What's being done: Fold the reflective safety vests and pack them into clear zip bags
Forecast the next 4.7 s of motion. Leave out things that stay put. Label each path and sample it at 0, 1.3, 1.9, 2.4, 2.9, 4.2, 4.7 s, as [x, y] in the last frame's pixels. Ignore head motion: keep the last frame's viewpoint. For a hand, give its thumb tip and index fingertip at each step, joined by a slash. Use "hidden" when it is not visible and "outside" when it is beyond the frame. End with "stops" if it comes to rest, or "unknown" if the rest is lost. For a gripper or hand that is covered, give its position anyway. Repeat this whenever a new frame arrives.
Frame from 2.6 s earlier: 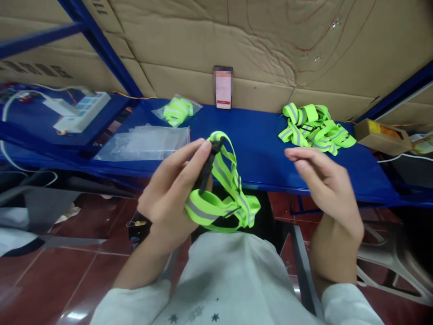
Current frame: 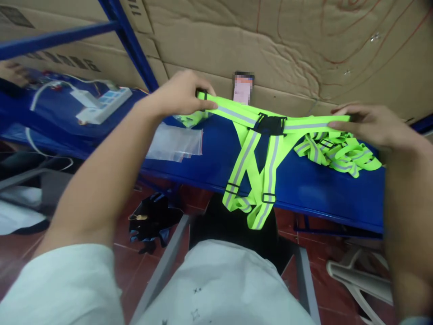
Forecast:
neon green reflective strap vest: [260, 144] [260, 155] [278, 140] [286, 158] [264, 167] [237, 164] [240, 160]
left hand: [219, 106]/[213, 102] [227, 131]/[221, 129] [303, 171]/[306, 143] [268, 189]/[284, 197] [261, 189]/[272, 194] [256, 162]/[255, 146] [247, 161]/[253, 152]
right hand: [321, 126]/[324, 125] [273, 139]/[274, 129] [294, 61]/[282, 56] [320, 134]/[310, 136] [278, 130]/[277, 129] [273, 133]/[274, 133] [278, 126]/[279, 129]

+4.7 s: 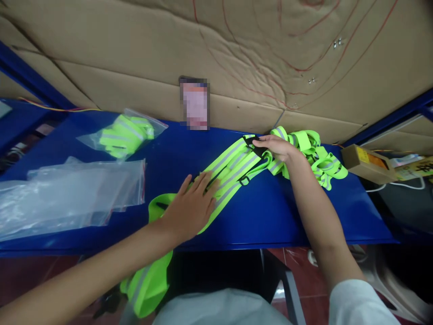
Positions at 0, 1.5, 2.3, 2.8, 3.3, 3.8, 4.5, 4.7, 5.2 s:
neon green reflective strap vest: [206, 194] [206, 190] [218, 191] [215, 189] [215, 190] [210, 188] [212, 193] stops
left hand: [215, 198]/[221, 181] [198, 205]/[199, 198] [229, 236]/[221, 226] [250, 193]/[251, 175] [262, 187]/[258, 176] [241, 182]/[240, 169] [237, 201]/[237, 179] [233, 204]/[234, 181] [232, 208]/[232, 184]
right hand: [248, 143]/[250, 144] [248, 145]/[252, 146] [251, 145]/[252, 145] [253, 141]/[248, 140] [253, 137]/[249, 139] [254, 142]/[252, 138] [256, 145]/[252, 135] [251, 152]/[244, 143] [248, 157]/[253, 149]

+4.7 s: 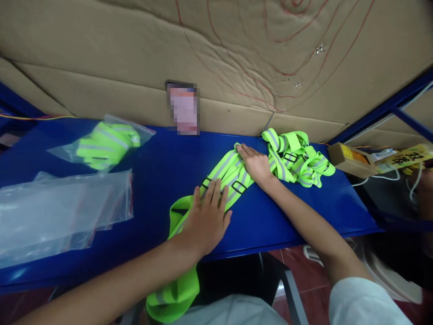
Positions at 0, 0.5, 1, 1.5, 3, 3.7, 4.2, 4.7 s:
neon green reflective strap vest: [206, 203] [209, 200] [213, 202] [215, 204] [216, 204] [213, 204] [212, 203] [212, 200]
left hand: [229, 211]/[229, 187] [229, 215]/[228, 189] [235, 205]/[236, 181] [236, 207]/[237, 184] [200, 196]/[198, 182] [203, 209]/[196, 182] [191, 235]/[192, 217] unknown
right hand: [245, 156]/[236, 147] [241, 161]/[246, 152] [239, 157]/[230, 150] [235, 165]/[241, 154] [230, 177]/[237, 167] [234, 173]/[241, 163] stops

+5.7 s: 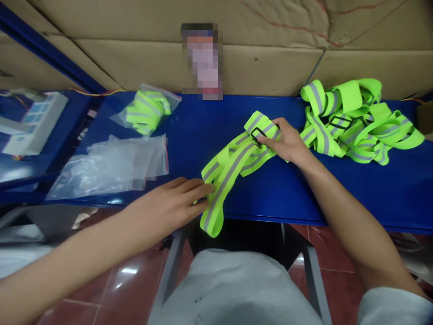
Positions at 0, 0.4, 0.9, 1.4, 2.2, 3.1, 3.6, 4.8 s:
neon green reflective strap vest: [235, 164] [225, 179] [236, 171] [229, 168] [222, 175] [231, 169] [238, 166] [238, 167]
left hand: [185, 206]/[203, 212] [164, 228]/[169, 232] [188, 216]/[195, 210] [171, 205]/[177, 207] [146, 204]/[142, 204] [218, 205]/[213, 179] [208, 215]/[218, 197] [235, 212]/[233, 187]
right hand: [257, 138]/[266, 128] [257, 140]/[266, 130] [256, 139]/[266, 128] [256, 141]/[264, 130] [256, 141]/[265, 130] [264, 140]/[271, 128] [270, 135]/[271, 115] [270, 136]/[272, 115]

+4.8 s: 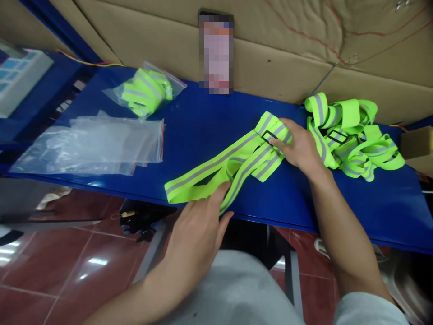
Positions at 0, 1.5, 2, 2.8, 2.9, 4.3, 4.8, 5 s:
neon green reflective strap vest: [237, 164] [240, 166] [242, 160] [250, 168] [250, 169] [240, 162] stops
left hand: [229, 209]/[231, 184] [203, 216]/[219, 203] [234, 168]/[226, 164] [242, 184]/[235, 172] [243, 185]/[236, 178] [216, 206]/[224, 186] [223, 196]/[229, 167] [223, 200]/[230, 175]

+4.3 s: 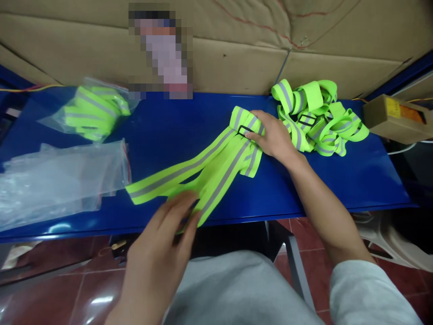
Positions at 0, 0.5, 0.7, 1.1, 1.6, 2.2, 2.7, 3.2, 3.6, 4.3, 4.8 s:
neon green reflective strap vest: [216, 167] [219, 162] [219, 164] [221, 164] [219, 170] [223, 181] [222, 181] [225, 192] [222, 196] [220, 193] [219, 199]
left hand: [198, 221]/[202, 198] [207, 206]/[205, 175] [208, 209]/[210, 183] [221, 211]/[233, 190] [226, 217]/[225, 194] [237, 226]/[239, 194] [223, 223]/[238, 202] [229, 226]/[238, 214] [221, 211]/[224, 205] [220, 189]/[217, 175] [142, 181]/[127, 150]
right hand: [248, 133]/[248, 113] [248, 133]/[248, 112] [249, 132]/[249, 112] [242, 143]/[229, 129] [237, 148]/[237, 133] [227, 177]/[223, 164] [224, 176]/[224, 155] [239, 202]/[214, 196] [235, 240]/[222, 203] [213, 205]/[219, 179] [214, 203]/[215, 185]

